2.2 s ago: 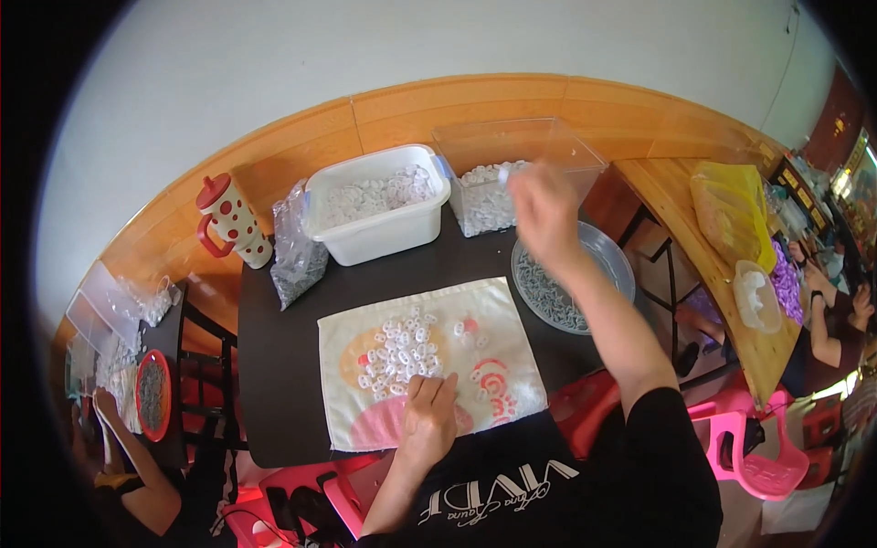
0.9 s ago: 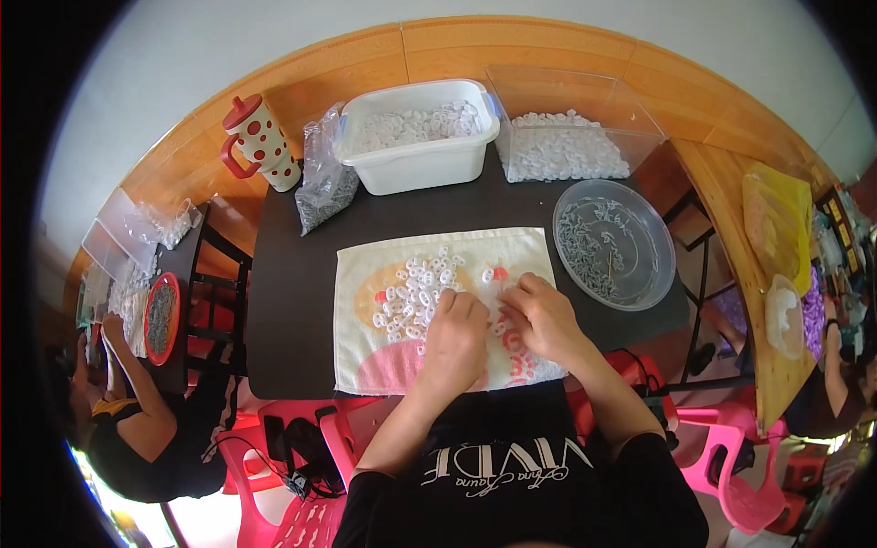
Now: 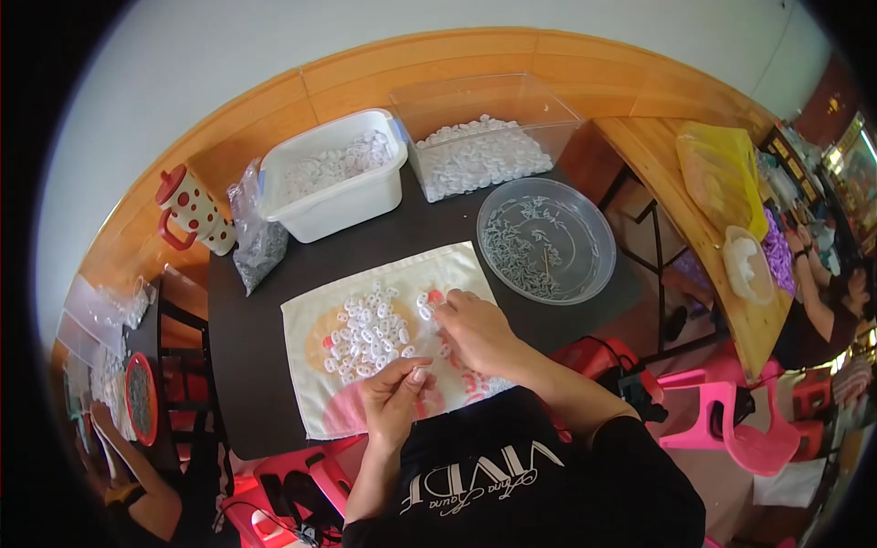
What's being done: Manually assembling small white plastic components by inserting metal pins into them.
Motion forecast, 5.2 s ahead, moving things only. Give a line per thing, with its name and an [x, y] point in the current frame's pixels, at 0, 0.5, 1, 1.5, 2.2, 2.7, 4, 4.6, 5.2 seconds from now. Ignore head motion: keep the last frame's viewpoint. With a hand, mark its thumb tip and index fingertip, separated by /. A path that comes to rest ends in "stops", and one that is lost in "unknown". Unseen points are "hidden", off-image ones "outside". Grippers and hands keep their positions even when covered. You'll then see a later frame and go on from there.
small white plastic insert: [419, 374] [421, 365] [445, 359] [444, 356] [442, 351] [448, 343] [449, 345] [447, 352] [448, 357]
small metal pin: hidden hidden hidden [475, 310] [447, 344] [451, 341] hidden hidden hidden
left hand: [421, 373]/[425, 361] [425, 364]/[428, 352] [437, 368]/[442, 358] [448, 362]/[444, 349] [436, 357]/[434, 348] [440, 356]/[438, 349] [443, 359]/[441, 350] [447, 363]/[443, 357] [457, 366]/[450, 363]
right hand: [452, 342]/[442, 322] [523, 285]/[503, 276] [547, 261]/[546, 257] [480, 311]/[481, 315] [454, 343]/[450, 343] [458, 339]/[447, 339] [459, 345]/[454, 342] [457, 347]/[448, 346] [459, 358]/[449, 356]

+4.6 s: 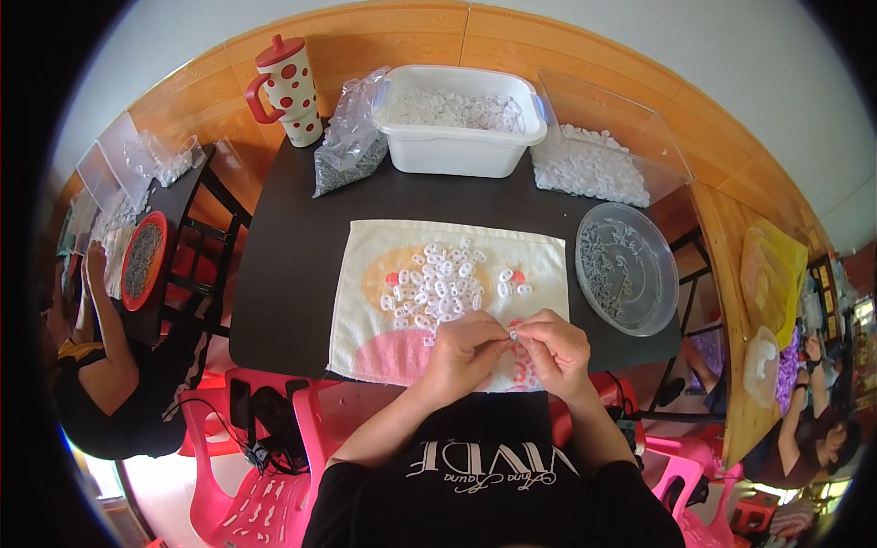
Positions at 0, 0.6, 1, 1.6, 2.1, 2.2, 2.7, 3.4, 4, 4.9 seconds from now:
white oval plastic shell: hidden [497, 340] [499, 333] [501, 334] [504, 337] [503, 337] [506, 329] [513, 332] hidden hidden
left hand: [506, 345]/[506, 338] [515, 351]/[511, 346] [502, 346]/[516, 324] [499, 348]/[506, 310] [500, 349]/[508, 322] [501, 348]/[508, 321] [501, 342]/[509, 323] [506, 344]/[518, 322] [485, 375]/[510, 351] [468, 381]/[483, 374]
right hand: [525, 333]/[520, 329] [522, 344]/[517, 338] [533, 328]/[531, 320] [526, 334]/[522, 325] [521, 337]/[515, 328] [522, 337]/[515, 329] [518, 340]/[517, 329] [519, 346]/[526, 333] [511, 371]/[507, 364] [500, 394]/[505, 386]

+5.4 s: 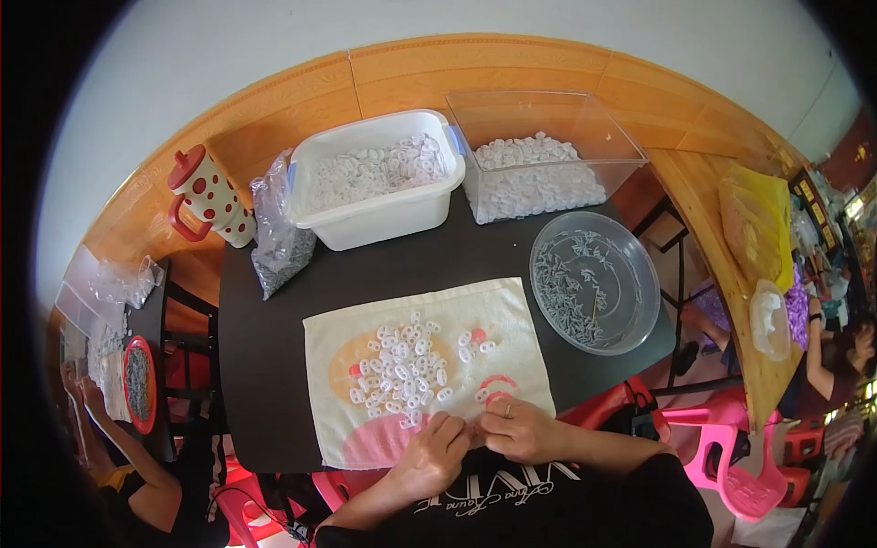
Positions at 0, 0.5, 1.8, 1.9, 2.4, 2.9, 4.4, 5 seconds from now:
white oval plastic shell: hidden [478, 407] [474, 428] [474, 427] [475, 412] [475, 418] [476, 416] hidden
left hand: [455, 448]/[468, 435] [477, 418]/[475, 393] [477, 430]/[471, 415] [479, 430]/[471, 415] [481, 422]/[478, 401] [478, 425]/[478, 402] [478, 429]/[476, 402] [456, 430]/[468, 414]
right hand: [492, 448]/[496, 441] [485, 404]/[484, 402] [481, 426]/[485, 428] [481, 426]/[485, 429] [486, 413]/[485, 412] [486, 417]/[483, 416] [487, 404]/[482, 405] [489, 428]/[484, 423]

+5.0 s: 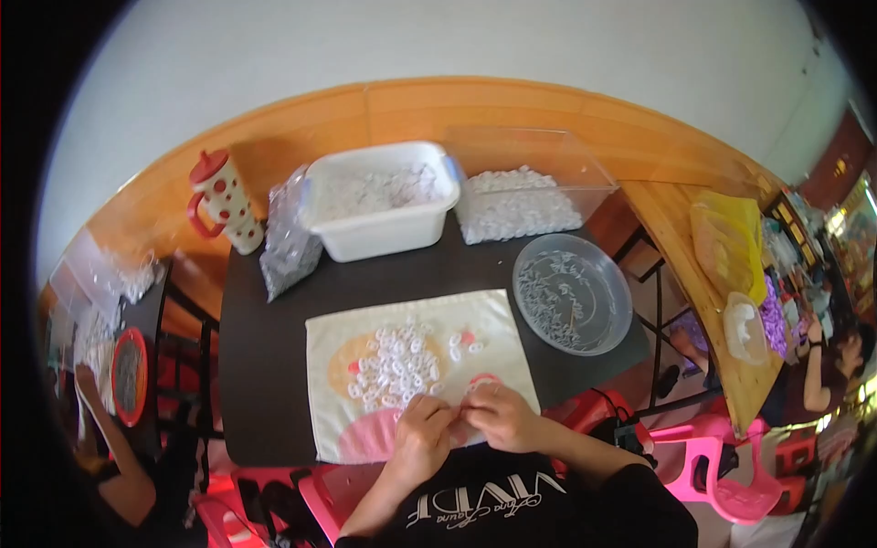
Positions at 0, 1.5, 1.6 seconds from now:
white oval plastic shell: hidden [538, 188] [541, 170]
right hand: [478, 426]/[474, 419] [553, 201]/[555, 207] [550, 195]/[552, 201]

